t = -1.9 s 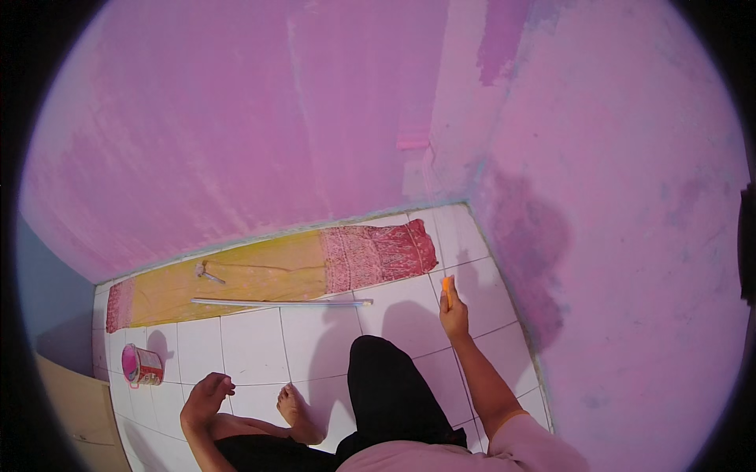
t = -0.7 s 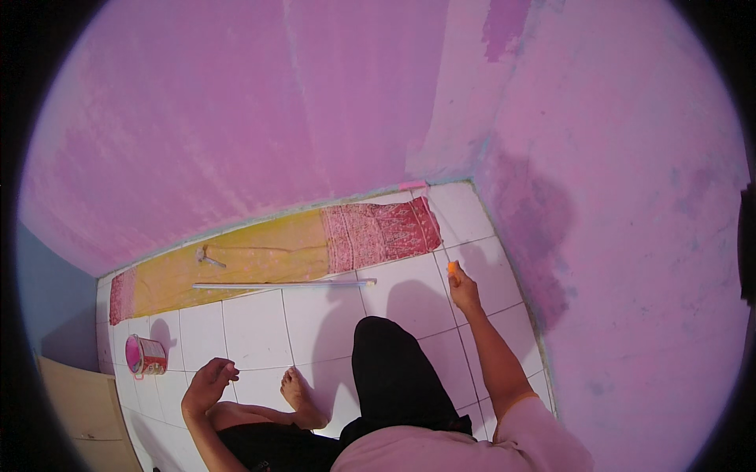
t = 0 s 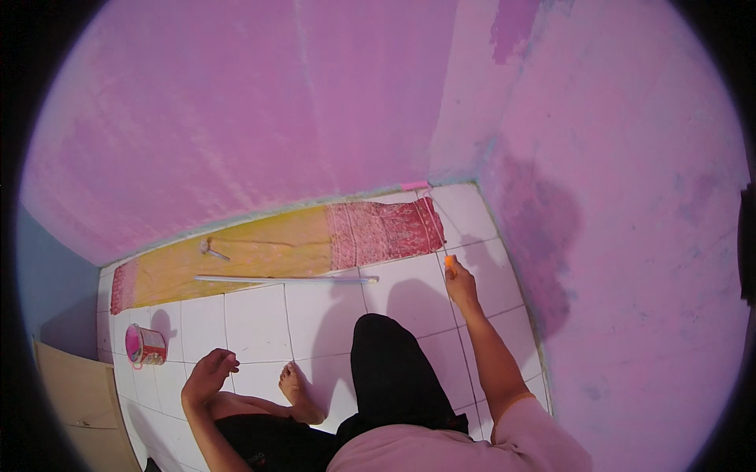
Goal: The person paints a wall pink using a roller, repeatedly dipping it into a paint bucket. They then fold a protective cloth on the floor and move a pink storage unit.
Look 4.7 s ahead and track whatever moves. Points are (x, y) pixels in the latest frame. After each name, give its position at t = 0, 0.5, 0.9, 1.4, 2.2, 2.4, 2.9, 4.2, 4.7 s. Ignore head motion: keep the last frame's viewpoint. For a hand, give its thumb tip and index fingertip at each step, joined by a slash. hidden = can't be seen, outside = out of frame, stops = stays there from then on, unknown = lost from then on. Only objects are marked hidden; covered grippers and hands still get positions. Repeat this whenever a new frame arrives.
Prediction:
long paint roller with orange handle: (441, 227) (453, 194) (460, 169) (341, 213) (171, 321) (163, 327) (180, 293) (176, 285) (168, 328)
yellow cloth with red patterned ends: (278, 247) (278, 247) (278, 247) (278, 247) (299, 239) (300, 246) (331, 238) (350, 251) (335, 249)
left hand: (231, 356)/(232, 359) (236, 342)/(236, 347) (231, 339)/(231, 344) (265, 320)/(268, 310) (184, 323)/(196, 330) (172, 330)/(183, 340) (191, 299)/(199, 309) (190, 308)/(197, 315) (176, 337)/(184, 340)
right hand: (447, 267)/(455, 254) (466, 259)/(475, 240) (467, 250)/(476, 232) (382, 311)/(388, 285) (401, 221)/(419, 209) (380, 221)/(396, 208) (431, 219)/(441, 206) (453, 241)/(471, 229) (457, 215)/(470, 204)

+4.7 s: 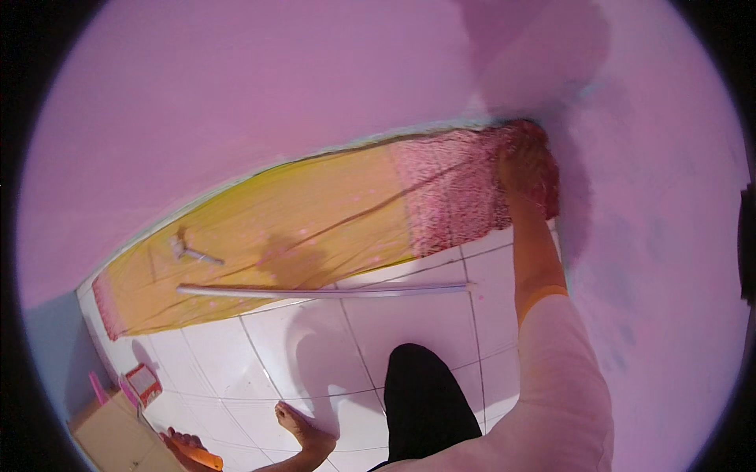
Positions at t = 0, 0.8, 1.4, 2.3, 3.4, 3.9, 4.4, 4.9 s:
long paint roller with orange handle: (151, 427) (157, 443) (157, 437) (136, 462) (112, 444) (116, 440) (120, 435) (116, 444)
yellow cloth with red patterned ends: (313, 222) (250, 241) (121, 426) stops
left hand: (163, 437)/(171, 424) (170, 450)/(181, 443) (186, 447)/(198, 438) outside (236, 418)/(242, 439) stops
right hand: (503, 146)/(524, 132) (444, 223)/(468, 195) (338, 348)/(335, 314) outside (106, 455)/(99, 440) (105, 444)/(104, 431) (110, 436)/(109, 424) (103, 447)/(101, 434)

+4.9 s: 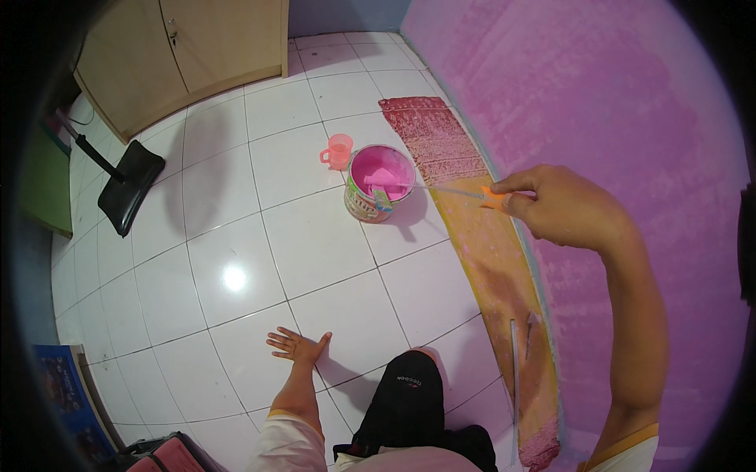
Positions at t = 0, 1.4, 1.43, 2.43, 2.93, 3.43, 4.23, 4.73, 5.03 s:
long paint roller with orange handle: (451, 191) (426, 192) (426, 193) (432, 202) (437, 204) (429, 207) (506, 280) (574, 316) (600, 362)
bucket of pink paint: (378, 183) (378, 183) (378, 183) (378, 183) (378, 183) (378, 183) (378, 183) (365, 178) (362, 180)
right hand: (521, 201)/(508, 192) (472, 210)/(461, 200) (476, 209)/(465, 199) (487, 218)/(475, 203) (496, 226)/(483, 212) (486, 248)/(477, 228) (515, 386)/(530, 364) (540, 421)/(557, 408) (550, 444)/(564, 437)

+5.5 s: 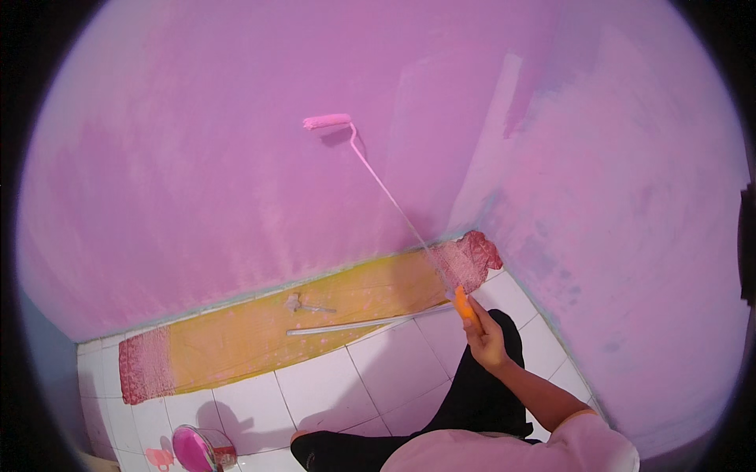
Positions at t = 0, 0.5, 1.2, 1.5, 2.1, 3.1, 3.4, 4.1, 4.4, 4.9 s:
long paint roller with orange handle: (404, 216) (522, 191) (543, 194) (532, 183) (526, 154) (536, 134) (528, 144) (511, 187) (509, 180) (482, 263)
bucket of pink paint: (202, 450) (228, 440) (250, 434) (262, 427) (264, 433) stops
left hand: (185, 446)/(186, 447) (217, 448)/(217, 448) (243, 457)/(244, 456) (210, 471)/(205, 471) (388, 329)/(384, 324) (456, 367)/(454, 362) (446, 369)/(443, 366) (443, 375)/(438, 372) stops
right hand: (465, 323)/(469, 300) (547, 295)/(551, 278) (558, 276)/(561, 264) (542, 255)/(546, 243) (532, 215)/(537, 203) (536, 187)/(541, 172) (527, 202)/(530, 188) (517, 248)/(524, 233) (514, 244)/(518, 229) (500, 313)/(502, 299)

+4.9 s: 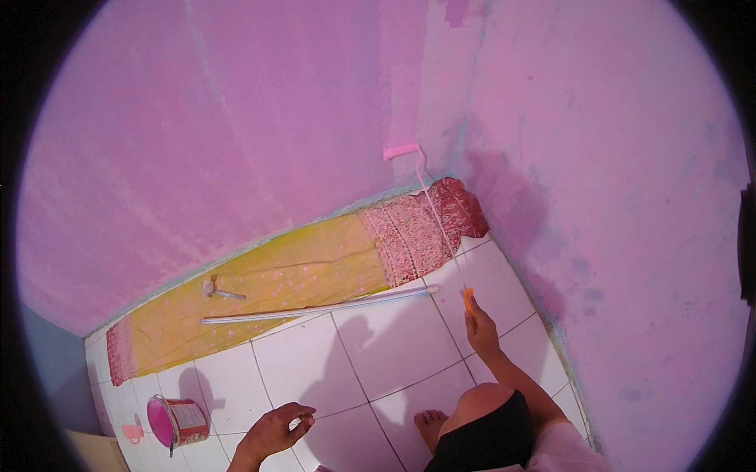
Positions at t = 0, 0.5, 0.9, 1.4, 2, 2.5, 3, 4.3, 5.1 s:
long paint roller with orange handle: (444, 232) (457, 157) (442, 243) (446, 207) (441, 254) (458, 198) (509, 102) (492, 124) (482, 152)
right hand: (468, 313)/(472, 292) (473, 266)/(482, 240) (463, 319)/(466, 299) (469, 303)/(474, 283) (465, 320)/(467, 300) (486, 297)/(492, 276) (514, 218)/(521, 196) (510, 231)/(518, 207) (503, 262)/(509, 240)

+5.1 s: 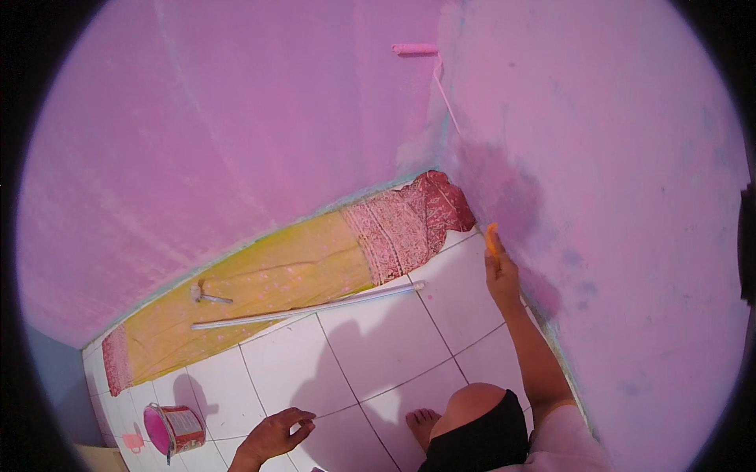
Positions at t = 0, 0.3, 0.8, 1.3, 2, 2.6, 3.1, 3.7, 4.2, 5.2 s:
long paint roller with orange handle: (463, 144) (451, 214) (454, 230) (467, 184) (462, 223) (508, 83) (479, 175) (506, 88) (498, 80) (476, 134)
right hand: (489, 256)/(495, 233) (476, 294)/(480, 272) (485, 298)/(487, 277) (496, 278)/(500, 257) (494, 291)/(496, 271) (535, 196)/(539, 172) (507, 267)/(514, 244) (525, 223)/(537, 200) (520, 191)/(526, 161) (504, 236)/(510, 211)

